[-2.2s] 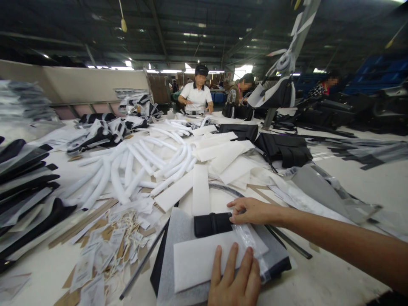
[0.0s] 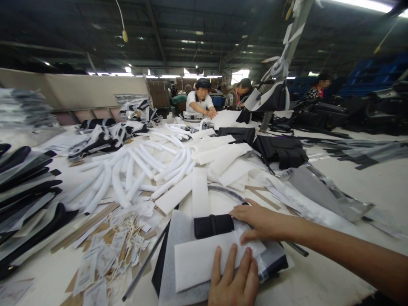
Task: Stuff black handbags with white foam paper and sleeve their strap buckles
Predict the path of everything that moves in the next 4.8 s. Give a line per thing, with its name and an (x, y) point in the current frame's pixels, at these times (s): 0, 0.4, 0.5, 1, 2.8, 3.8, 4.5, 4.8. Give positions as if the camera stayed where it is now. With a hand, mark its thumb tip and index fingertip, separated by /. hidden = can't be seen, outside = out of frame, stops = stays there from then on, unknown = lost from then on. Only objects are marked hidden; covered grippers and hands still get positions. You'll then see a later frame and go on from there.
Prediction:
black handbag wrapped in white foam paper: (219, 253) (219, 253) (219, 253) (219, 253) (219, 253) (219, 253) (208, 248) (209, 240)
clear tape strip: (252, 242) (243, 238) (242, 235) (249, 243) (249, 243) (249, 243) (236, 235) (233, 225)
right hand: (238, 235)/(228, 219) (236, 232)/(233, 220) (235, 229)/(236, 221) (232, 215)/(234, 218) unknown

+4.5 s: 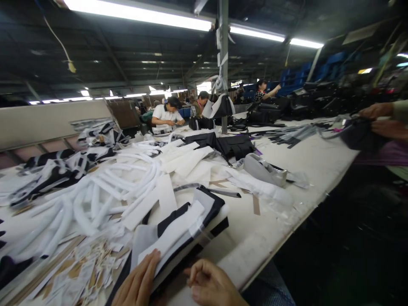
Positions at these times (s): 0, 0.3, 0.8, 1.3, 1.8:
black handbag wrapped in white foam paper: (173, 241) (174, 234) (174, 225) (175, 217) (176, 213)
clear tape strip: (198, 223) (195, 216) (191, 206) (187, 197) (187, 193)
clear tape strip: hidden hidden (237, 241) (224, 258) (214, 269)
right hand: (193, 301)/(192, 283) (239, 221)/(230, 217) (257, 189)/(253, 193) (219, 245)/(215, 231) (197, 267)/(190, 237)

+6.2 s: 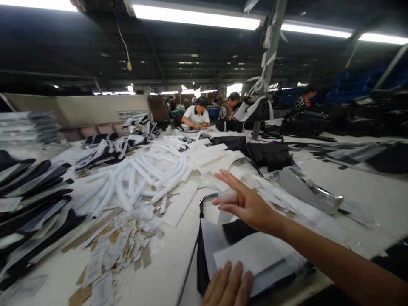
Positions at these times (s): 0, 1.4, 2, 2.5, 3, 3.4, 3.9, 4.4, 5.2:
clear tape strip: (224, 200) (233, 245) (213, 211) (212, 204) (223, 237) (228, 238) (225, 223) (211, 205) (223, 237)
left hand: (240, 291)/(247, 274) (241, 298)/(246, 284) (241, 292)/(248, 275) (245, 276)/(247, 267) (240, 288)/(248, 269) (235, 291)/(243, 270) (234, 290)/(241, 272) (236, 286)/(242, 274) (236, 290)/(241, 273)
right hand: (222, 209)/(218, 176) (234, 250)/(229, 249) (211, 199)/(212, 201) (207, 190)/(210, 193) (229, 247)/(226, 250) (238, 259)/(231, 261) (233, 220)/(231, 221) (210, 196)/(211, 197) (234, 256)/(230, 260)

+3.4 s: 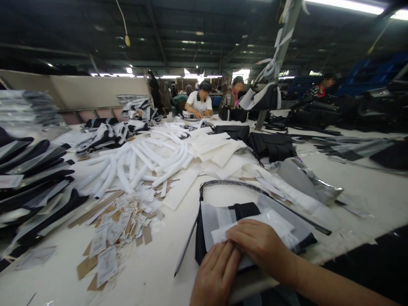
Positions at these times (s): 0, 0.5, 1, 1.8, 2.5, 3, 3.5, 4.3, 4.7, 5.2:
clear tape strip: (226, 221) (224, 208) (211, 191) (221, 221) (225, 222) (234, 234) (231, 235) (225, 228) (229, 231) (229, 231)
right hand: (235, 240)/(228, 241) (232, 205)/(230, 206) (211, 182)/(211, 183) (231, 237)/(227, 240) (243, 251)/(234, 253) (252, 265)/(246, 265) (224, 219)/(217, 215) (223, 207)/(214, 199) (279, 302)/(255, 296) outside

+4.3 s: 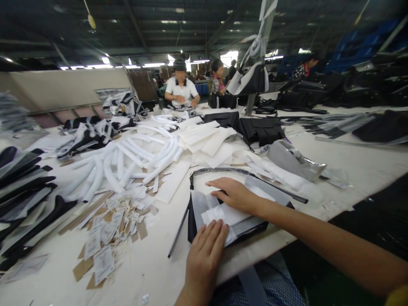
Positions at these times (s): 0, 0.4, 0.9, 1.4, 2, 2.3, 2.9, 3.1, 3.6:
right hand: (213, 195)/(205, 188) (268, 272)/(246, 270) (249, 298)/(230, 291) (224, 201)/(216, 194) (210, 193)/(206, 196) (215, 198)/(212, 202) (238, 213)/(225, 207) (261, 279)/(238, 280) outside

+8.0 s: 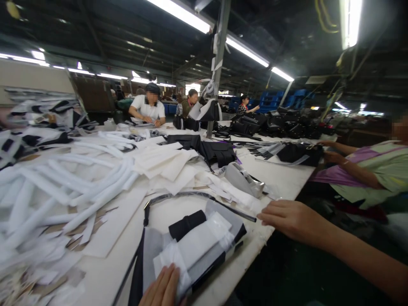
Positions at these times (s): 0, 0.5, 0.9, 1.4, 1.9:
clear tape strip: (172, 260) (176, 263) (183, 264) (183, 263) (179, 260)
right hand: (266, 222)/(260, 222) (182, 274)/(188, 265) (171, 258)/(174, 249) (169, 257)/(171, 247) (168, 259)/(171, 240)

